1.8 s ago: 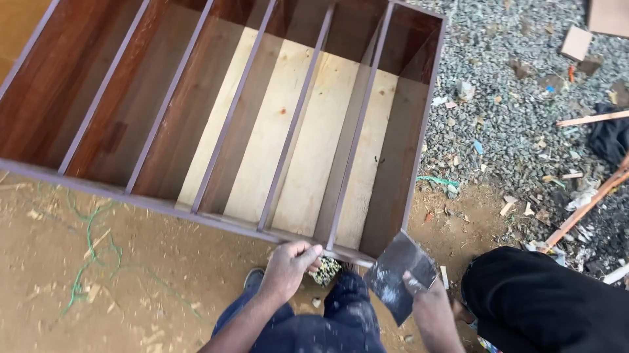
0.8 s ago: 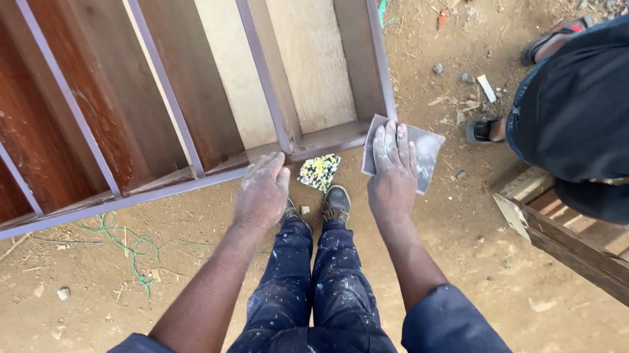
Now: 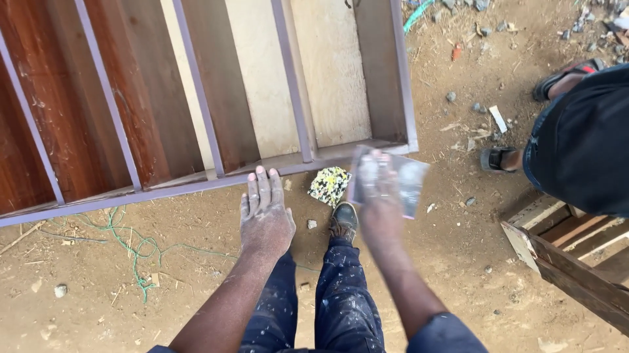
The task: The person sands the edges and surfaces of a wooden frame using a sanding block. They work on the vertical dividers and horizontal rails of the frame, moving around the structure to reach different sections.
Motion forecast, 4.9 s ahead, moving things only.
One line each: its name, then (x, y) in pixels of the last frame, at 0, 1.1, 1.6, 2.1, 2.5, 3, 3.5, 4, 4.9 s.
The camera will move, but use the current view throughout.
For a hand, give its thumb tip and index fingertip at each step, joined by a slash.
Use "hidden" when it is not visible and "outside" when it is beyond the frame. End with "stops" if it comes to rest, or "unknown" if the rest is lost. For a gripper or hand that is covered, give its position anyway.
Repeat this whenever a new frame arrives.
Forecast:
grey sandpaper sheet: (389, 182) (327, 188) (313, 191) (260, 195) (253, 195) (137, 221) (145, 217) (166, 213) (219, 199)
left hand: (287, 213)/(273, 172) (174, 220)/(164, 192) (167, 220)/(143, 194) (141, 226)/(117, 201) (117, 230)/(86, 206) (21, 243)/outside outside (1, 224)/(20, 212) (84, 203)/(94, 196)
right hand: (372, 203)/(360, 164) (314, 198)/(307, 174) (303, 195)/(294, 163) (252, 212)/(236, 172) (251, 224)/(234, 180) (139, 237)/(114, 202) (146, 237)/(131, 200) (151, 206)/(159, 190) (214, 219)/(198, 180)

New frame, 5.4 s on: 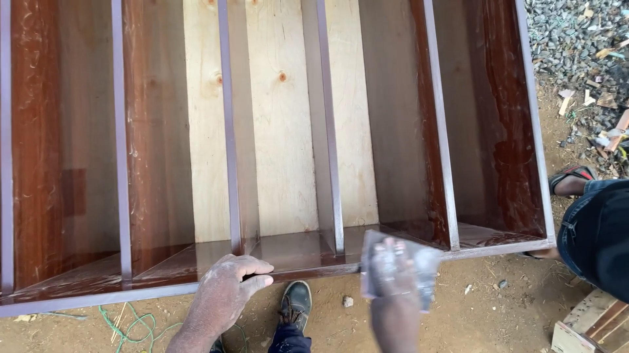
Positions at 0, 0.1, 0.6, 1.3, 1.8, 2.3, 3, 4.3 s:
grey sandpaper sheet: (401, 269) (429, 254) (437, 274) (398, 299) (379, 305) (345, 301) (338, 286) (175, 321)
left hand: (269, 276)/(272, 271) (290, 276)/(287, 269) (344, 269)/(338, 261) (330, 268)/(331, 264) (334, 257)/(329, 267) (335, 261)/(339, 262) (322, 269)/(330, 265) (65, 301)/(88, 293)
right hand: (390, 301)/(376, 248) (419, 256)/(425, 232) (451, 287)/(449, 265) (405, 276)/(408, 274) (383, 275)/(385, 278) (388, 269)/(395, 271) (332, 267)/(331, 272) (175, 288)/(190, 296)

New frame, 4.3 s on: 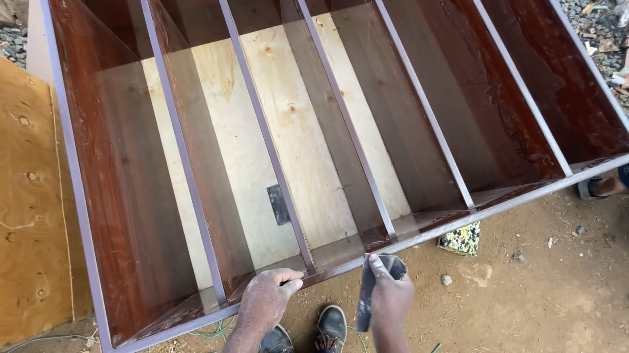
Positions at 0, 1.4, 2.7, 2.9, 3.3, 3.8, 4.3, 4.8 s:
grey sandpaper sheet: (378, 284) (321, 311) outside (251, 333) outside (221, 347) outside outside
left hand: (301, 281)/(305, 277) (258, 296)/(277, 290) (213, 286)/(228, 306) (201, 292)/(215, 311) (163, 305)/(173, 325) (136, 310)/(150, 328) (105, 329)/outside (108, 329)/(101, 315)
right hand: (371, 257)/(378, 265) (322, 279)/(322, 287) (188, 329)/(189, 340) (248, 304)/(260, 309) (179, 332)/(184, 349) (218, 318)/(227, 321) outside (165, 334)/(166, 346)

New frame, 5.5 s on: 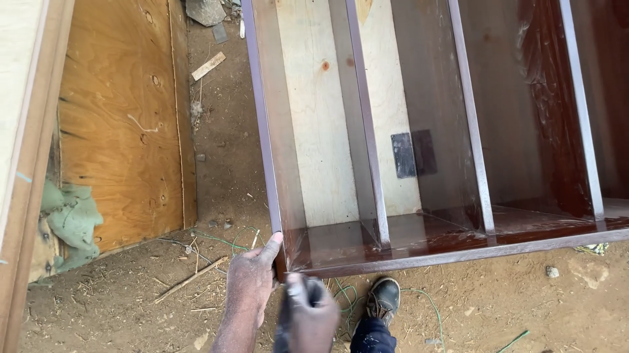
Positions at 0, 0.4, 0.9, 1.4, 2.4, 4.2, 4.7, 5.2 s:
grey sandpaper sheet: (298, 306) (359, 298) (299, 303) (295, 295) (280, 197) (302, 154) (285, 225) hidden
left hand: (279, 233)/(271, 262) (289, 246)/(295, 256) (270, 237)/(286, 281) (281, 253)/(292, 249) (241, 227)/(279, 231) (220, 197)/(270, 197) (219, 200)/(262, 197) (213, 187)/(245, 180)
right hand: (301, 274)/(299, 287) (352, 264)/(357, 270) (297, 272)/(297, 284) (278, 285)/(280, 284) (268, 198)/(287, 197) (310, 175)/(279, 173) (291, 241)/(270, 241) unknown

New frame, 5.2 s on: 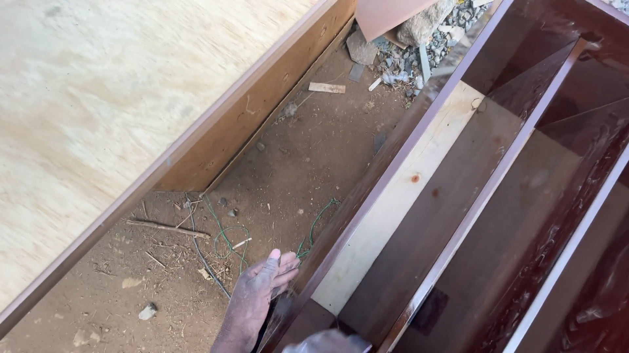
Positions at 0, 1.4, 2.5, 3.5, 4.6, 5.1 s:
grey sandpaper sheet: hidden (389, 184) (303, 328) outside outside (258, 333)
left hand: (275, 248)/(297, 251) (379, 105)/(403, 136) (314, 267)/(323, 252) outside/(265, 323) outside/(238, 341) (258, 339)/(259, 326)

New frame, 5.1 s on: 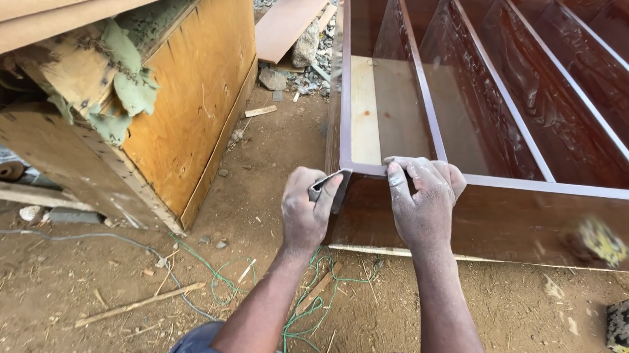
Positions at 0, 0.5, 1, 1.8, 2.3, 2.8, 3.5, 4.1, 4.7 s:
grey sandpaper sheet: (332, 188) (328, 206) (326, 205) (298, 238) (276, 260) (275, 259) (290, 239) (286, 218) (319, 195)
left hand: (337, 182)/(328, 193) (337, 195)/(329, 196) (339, 191)/(323, 190) (333, 233)/(321, 229) (323, 248)/(319, 242) (321, 244)/(317, 240) (323, 225)/(315, 223) (321, 209)/(317, 208) (337, 202)/(322, 199)
right hand: (392, 163)/(387, 171) (385, 179)/(396, 167) (331, 229)/(335, 228) (341, 244)/(339, 246) stops

